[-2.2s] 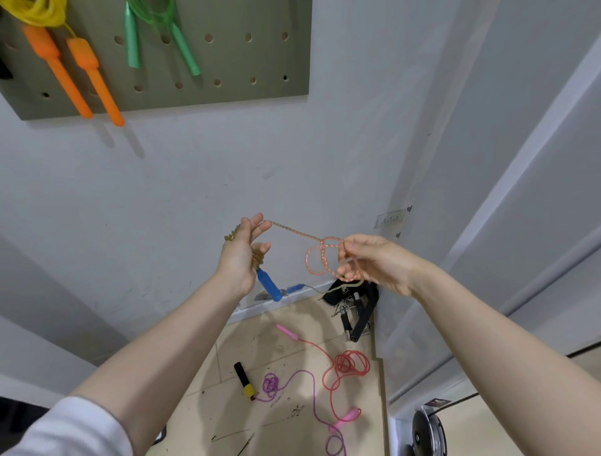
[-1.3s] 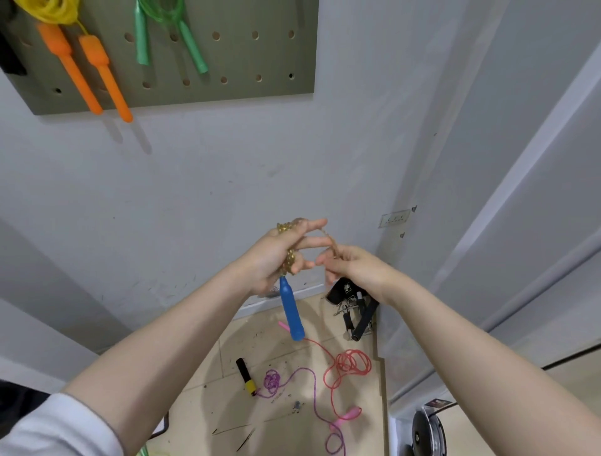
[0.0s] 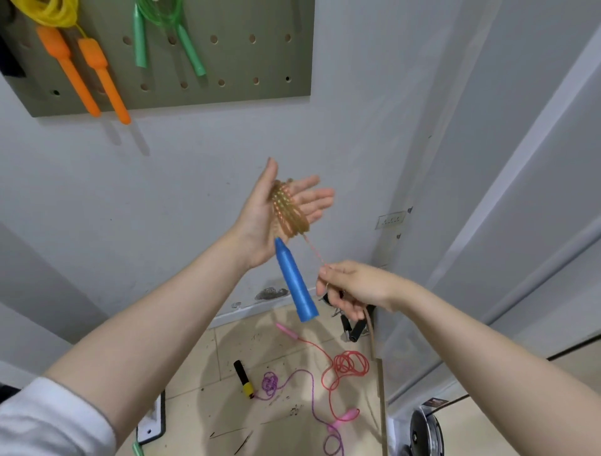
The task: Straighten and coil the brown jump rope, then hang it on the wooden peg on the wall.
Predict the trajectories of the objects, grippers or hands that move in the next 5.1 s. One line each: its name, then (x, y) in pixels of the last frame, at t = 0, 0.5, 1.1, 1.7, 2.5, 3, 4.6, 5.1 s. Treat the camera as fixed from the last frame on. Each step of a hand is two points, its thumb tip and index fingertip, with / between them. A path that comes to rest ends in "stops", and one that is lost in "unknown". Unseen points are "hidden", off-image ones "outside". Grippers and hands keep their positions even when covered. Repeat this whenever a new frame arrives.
brown jump rope with blue handles: (290, 215) (290, 256) (268, 227) (264, 217) (266, 252) (287, 258) (271, 259) (168, 245)
left hand: (278, 160)/(327, 185) (308, 209)/(338, 279) (290, 222)/(293, 228) (285, 201)/(285, 199) (277, 215)/(290, 231) (311, 207)/(319, 274) unknown
right hand: (317, 272)/(320, 291) (318, 208)/(323, 225) (306, 289)/(300, 293) (310, 281)/(322, 290) (304, 301)/(308, 305) (296, 232)/(284, 248) (233, 332)/(235, 326) (174, 287)/(165, 243)

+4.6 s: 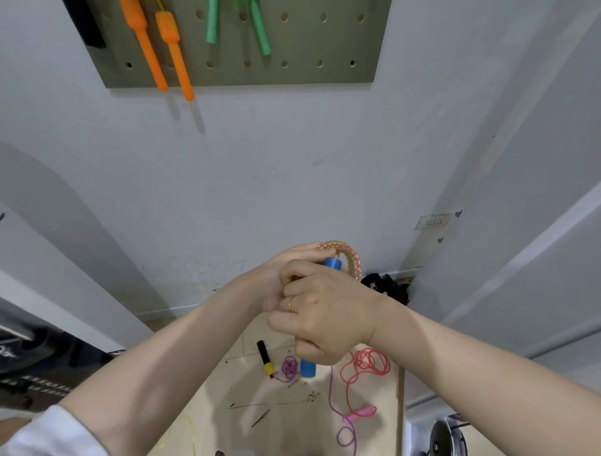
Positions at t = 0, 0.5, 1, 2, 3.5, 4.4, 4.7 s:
brown jump rope with blue handles: (340, 256) (251, 232) (204, 229) (217, 181) outside outside outside
right hand: (295, 323)/(294, 317) (239, 271)/(236, 226) (206, 227)/(187, 216) (235, 161)/(199, 166) outside outside (340, 109)/(338, 117)

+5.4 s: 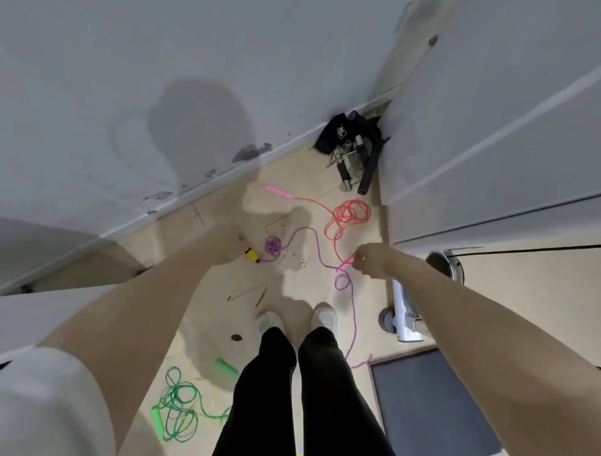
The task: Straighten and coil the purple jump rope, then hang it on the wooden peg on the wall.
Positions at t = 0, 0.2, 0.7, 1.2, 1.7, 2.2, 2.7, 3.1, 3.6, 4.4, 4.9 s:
purple jump rope with black and yellow handles: (273, 246) (273, 246) (273, 246) (273, 247) (268, 235) (330, 215) (384, 152) (461, 185) (371, 143) outside outside
left hand: (247, 238)/(243, 246) (264, 253)/(262, 259) (259, 268)/(260, 258) (257, 266)/(256, 267) (265, 225)/(273, 208) (265, 184)/(246, 115) (428, 92)/(457, 82) (413, 21)/(430, 71) (278, 198)/(237, 231) outside/(270, 448) unknown
right hand: (356, 261)/(363, 268) (348, 287)/(351, 291) (298, 267)/(299, 264) (304, 275)/(303, 274) (266, 252)/(265, 253) (310, 190)/(314, 207) (360, 91)/(331, 103) (419, 115)/(386, 175) (481, 108)/(521, 127) outside (242, 437)/(245, 349)

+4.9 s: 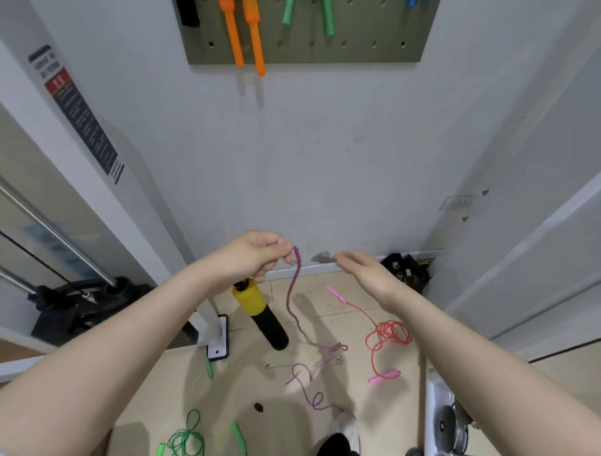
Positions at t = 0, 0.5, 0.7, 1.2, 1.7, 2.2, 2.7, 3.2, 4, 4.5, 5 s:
purple jump rope with black and yellow handles: (293, 287) (278, 311) (270, 334) (278, 320) (265, 306) (293, 302) (292, 322) (272, 345) (289, 318) (278, 329) (253, 295)
left hand: (290, 245)/(288, 261) (283, 317)/(310, 342) (323, 314)/(358, 301) (295, 296)/(319, 310) (267, 246)/(279, 255) (280, 233)/(355, 285) (296, 256)/(346, 374) (282, 281)/(310, 366) (296, 253)/(333, 366) (290, 261)/(322, 347) (246, 232)/(291, 270)
right hand: (331, 258)/(332, 255) (316, 265)/(329, 279) (309, 276)/(308, 295) (294, 279)/(302, 291) (287, 374)/(288, 389) (297, 322)/(306, 344) (306, 296)/(310, 312) (298, 280)/(305, 281) (296, 288)/(297, 304) (298, 321)/(302, 333) (301, 367)/(295, 369)

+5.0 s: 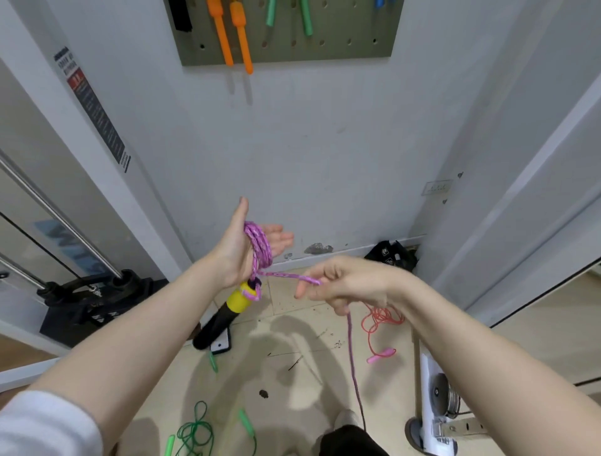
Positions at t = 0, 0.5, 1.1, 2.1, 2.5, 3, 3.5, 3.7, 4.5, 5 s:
purple jump rope with black and yellow handles: (259, 248) (294, 256) (293, 272) (288, 245) (295, 260) (278, 252) (287, 279) (295, 274) (280, 287) (291, 251)
left hand: (249, 199)/(289, 233) (299, 196)/(366, 249) (301, 214)/(342, 259) (283, 187)/(350, 233) (300, 215)/(337, 256) (274, 204)/(322, 237) (300, 229)/(323, 287) (304, 210)/(318, 298) (313, 235)/(326, 301) (312, 205)/(296, 238)
right hand: (304, 299)/(299, 300) (313, 246)/(311, 259) (311, 198)/(314, 208) (310, 236)/(307, 258) (306, 267)/(314, 275) (300, 274)/(300, 296) (292, 267)/(296, 271) (297, 246)/(304, 245) (295, 259)/(292, 265) (287, 230)/(293, 233)

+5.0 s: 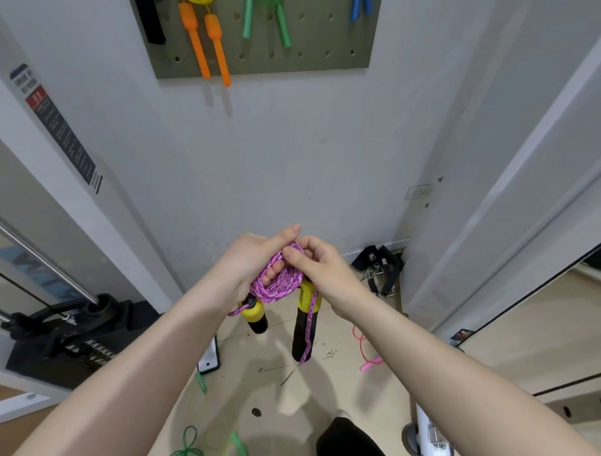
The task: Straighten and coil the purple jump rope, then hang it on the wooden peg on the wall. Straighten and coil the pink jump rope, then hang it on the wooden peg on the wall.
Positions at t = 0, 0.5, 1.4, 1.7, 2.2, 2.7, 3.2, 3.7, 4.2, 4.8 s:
purple jump rope with black and yellow handles: (279, 276) (319, 177) outside outside outside outside outside hidden hidden hidden
left hand: (298, 224)/(283, 259) (329, 175)/(318, 160) outside outside outside outside outside (334, 154)/(340, 157) (356, 262)/(357, 263) (338, 332)/(342, 335)
right hand: (273, 253)/(280, 254) (320, 174)/(322, 170) outside outside outside outside outside (366, 169)/(361, 173) (404, 284)/(402, 290) (376, 362)/(375, 361)

